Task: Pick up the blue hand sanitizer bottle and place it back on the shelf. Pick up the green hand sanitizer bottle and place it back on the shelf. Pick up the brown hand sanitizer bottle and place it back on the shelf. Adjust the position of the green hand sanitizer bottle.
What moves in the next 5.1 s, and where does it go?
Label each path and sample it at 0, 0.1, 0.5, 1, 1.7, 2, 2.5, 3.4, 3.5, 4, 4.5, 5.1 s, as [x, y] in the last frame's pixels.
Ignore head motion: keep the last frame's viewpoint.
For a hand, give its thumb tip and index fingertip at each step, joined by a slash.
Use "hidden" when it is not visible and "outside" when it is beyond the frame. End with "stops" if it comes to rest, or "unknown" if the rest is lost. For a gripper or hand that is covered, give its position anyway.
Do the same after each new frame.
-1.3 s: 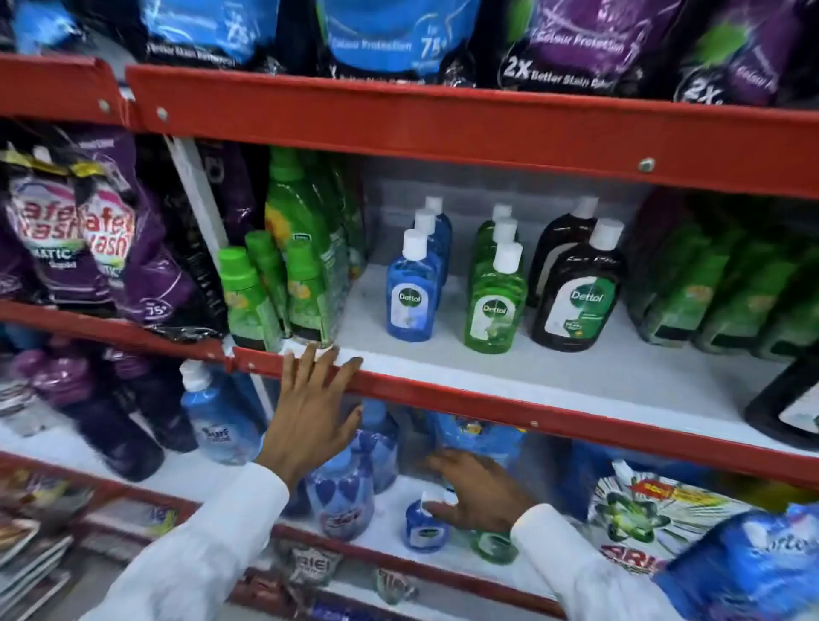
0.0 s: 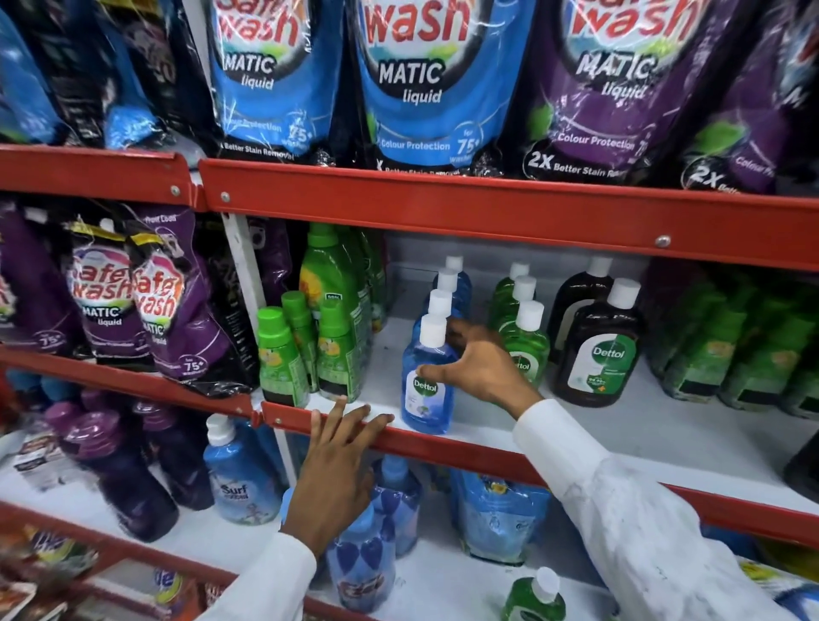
green Dettol bottle: [534, 602] [534, 602] [534, 602] [546, 611] [537, 396] [524, 394] stops
large brown Dettol bottle: [806, 466] [806, 466] [806, 466] [806, 466] [806, 466] [806, 466] [806, 466] [680, 395] [650, 394] [632, 401] stops
left hand: [367, 474]/[387, 416] [369, 472]/[385, 416] [451, 479]/[463, 437] [467, 481]/[472, 444] [459, 482]/[473, 445] [460, 489]/[475, 443] [605, 493]/[622, 468] [563, 486]/[578, 465] [555, 489]/[573, 465] [596, 450]/[581, 407] [592, 434]/[578, 416] [589, 444]/[573, 413]
right hand: [421, 377]/[429, 336] [421, 380]/[431, 337] [545, 485]/[546, 457] outside/[539, 591] [529, 387]/[532, 344] [518, 384]/[533, 325] [741, 409]/outside [598, 395]/[688, 377] [577, 399]/[661, 380] [618, 453]/[641, 402] [633, 451]/[641, 428] [643, 459]/[665, 415]

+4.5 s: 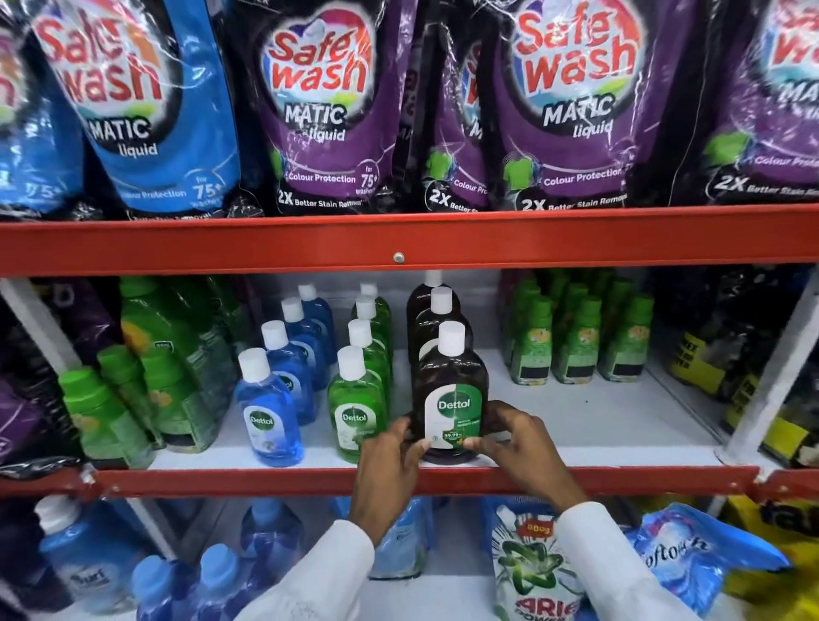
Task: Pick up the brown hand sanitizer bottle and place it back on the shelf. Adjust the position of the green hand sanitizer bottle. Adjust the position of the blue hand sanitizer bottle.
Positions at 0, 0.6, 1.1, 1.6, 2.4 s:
left hand: [426, 435]/[417, 420] [420, 445]/[411, 418] [337, 452]/[325, 417] [342, 442]/[340, 418] [247, 438]/[230, 403]
right hand: [465, 443]/[473, 419] [467, 449]/[487, 404] [380, 455]/[379, 415] [386, 440]/[385, 423] [281, 445]/[294, 411]

